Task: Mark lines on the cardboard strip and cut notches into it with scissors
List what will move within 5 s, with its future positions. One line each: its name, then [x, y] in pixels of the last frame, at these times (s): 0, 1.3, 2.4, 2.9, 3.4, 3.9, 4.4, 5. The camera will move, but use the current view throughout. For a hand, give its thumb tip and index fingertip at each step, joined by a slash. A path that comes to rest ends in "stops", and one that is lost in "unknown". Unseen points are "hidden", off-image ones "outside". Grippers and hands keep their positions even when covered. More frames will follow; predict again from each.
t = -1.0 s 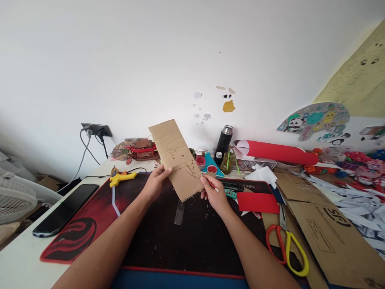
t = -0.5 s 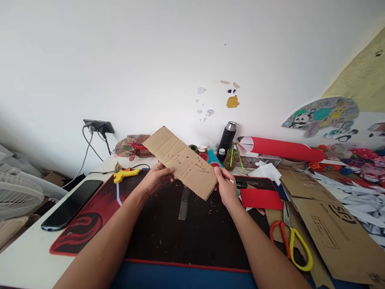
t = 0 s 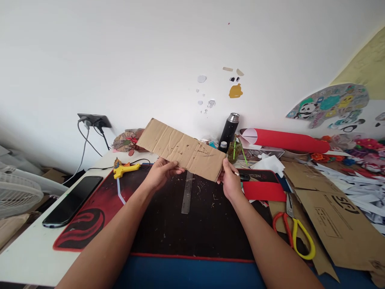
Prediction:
brown cardboard strip: [182, 150] [188, 152] [187, 149] [186, 149] [186, 149] [187, 151] [189, 155] [183, 157]
left hand: [181, 162]/[178, 166] [179, 160]/[177, 166] [179, 161]/[178, 164] [179, 160]/[177, 164] [161, 149]/[160, 147] [155, 148]/[153, 146] [140, 145]/[133, 142] [187, 202]/[181, 201]

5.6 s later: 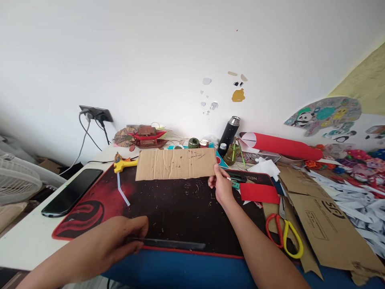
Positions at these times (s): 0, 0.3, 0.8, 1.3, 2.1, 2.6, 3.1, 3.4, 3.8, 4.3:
brown cardboard strip: [177, 164] [176, 177] [186, 191] stops
clear plastic ruler: [168, 243] [176, 242] [182, 251] [186, 222] [188, 199] [190, 196] [171, 172] [177, 185] [179, 188] [183, 196]
red pencil: [226, 176] [226, 181] [246, 203] [224, 215] [220, 200] [218, 201] [222, 195] [203, 202] [210, 203] [213, 201]
left hand: [139, 242]/[132, 246] [151, 239]/[143, 245] [157, 248]/[155, 253] [157, 221]/[162, 227] [170, 214]/[178, 206] [169, 213]/[178, 201] [166, 201]/[177, 187] [177, 226]/[182, 194] [193, 246]/[198, 212] [168, 217]/[178, 206]
right hand: [215, 162]/[211, 171] [214, 168]/[211, 179] [232, 194]/[237, 207] [212, 216]/[208, 215] [211, 198]/[207, 199] [205, 203]/[205, 199] [213, 193]/[206, 193] [194, 202]/[189, 200] [198, 199]/[195, 205] [203, 200]/[199, 203]

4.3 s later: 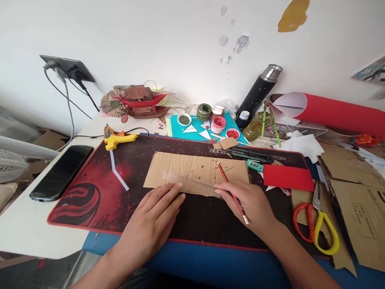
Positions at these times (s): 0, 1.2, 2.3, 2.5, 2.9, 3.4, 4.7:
red pencil: [232, 192] [230, 182] [229, 180] [229, 179] stops
teal eraser: [255, 165] [255, 165] [255, 165] [253, 171] [249, 174] [252, 173] [252, 173]
left hand: [174, 207]/[187, 196] [177, 200]/[182, 181] [175, 202]/[184, 178] [175, 202]/[183, 179] [175, 201]/[182, 179] [174, 201]/[183, 177] [177, 200]/[181, 180]
right hand: [219, 189]/[213, 191] [217, 186]/[215, 179] [216, 183]/[215, 176] stops

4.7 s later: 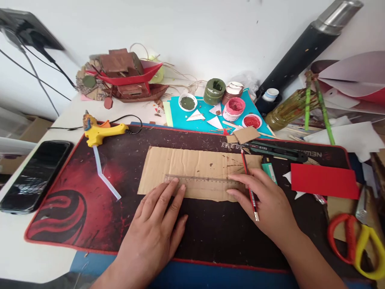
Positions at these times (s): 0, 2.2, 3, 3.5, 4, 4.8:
clear plastic ruler: [202, 186] [205, 187] [205, 187] [203, 202] [206, 198] [214, 206]
red pencil: [250, 184] [251, 185] [294, 185] [258, 188] [261, 184] [262, 185]
right hand: [231, 187]/[229, 178] [232, 191]/[229, 180] [272, 180]/[267, 175] [242, 189]/[238, 183] [246, 184]/[241, 182] [247, 185]/[242, 182]

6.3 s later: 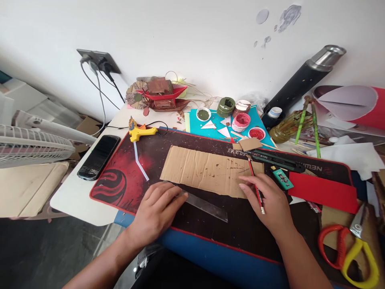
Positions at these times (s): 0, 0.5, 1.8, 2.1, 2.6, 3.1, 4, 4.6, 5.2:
clear plastic ruler: [197, 203] [187, 187] [184, 185] [184, 186] [184, 186] [183, 187] [183, 188] [186, 189] [192, 186]
left hand: [177, 200]/[186, 196] [164, 185]/[173, 183] [163, 185]/[172, 181] [163, 184]/[173, 181] [163, 184]/[174, 181] [162, 186]/[173, 181] [164, 188]/[175, 184] [168, 186]/[181, 182] [180, 175]/[190, 172]

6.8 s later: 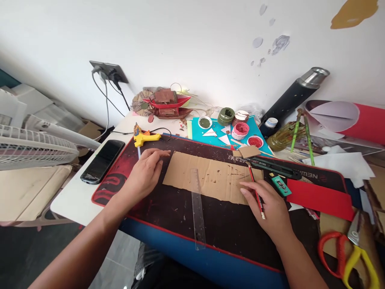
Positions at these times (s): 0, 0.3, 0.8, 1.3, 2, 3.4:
brown cardboard strip: [214, 177] [214, 177] [214, 177] [214, 177] [214, 177] [204, 186]
clear plastic ruler: [197, 209] [197, 209] [197, 209] [197, 209] [198, 208] [198, 197]
red pencil: [256, 190] [256, 190] [256, 190] [256, 190] [256, 190] [252, 205]
left hand: [161, 160]/[170, 156] [166, 156]/[175, 153] [160, 163]/[168, 163] [156, 177]/[164, 179] [192, 194]/[200, 186] [190, 180]/[190, 160]
right hand: [243, 189]/[240, 186] [243, 188]/[240, 185] [243, 188]/[240, 186] [243, 189]/[240, 186] [243, 188]/[240, 186] [239, 198]/[234, 198]

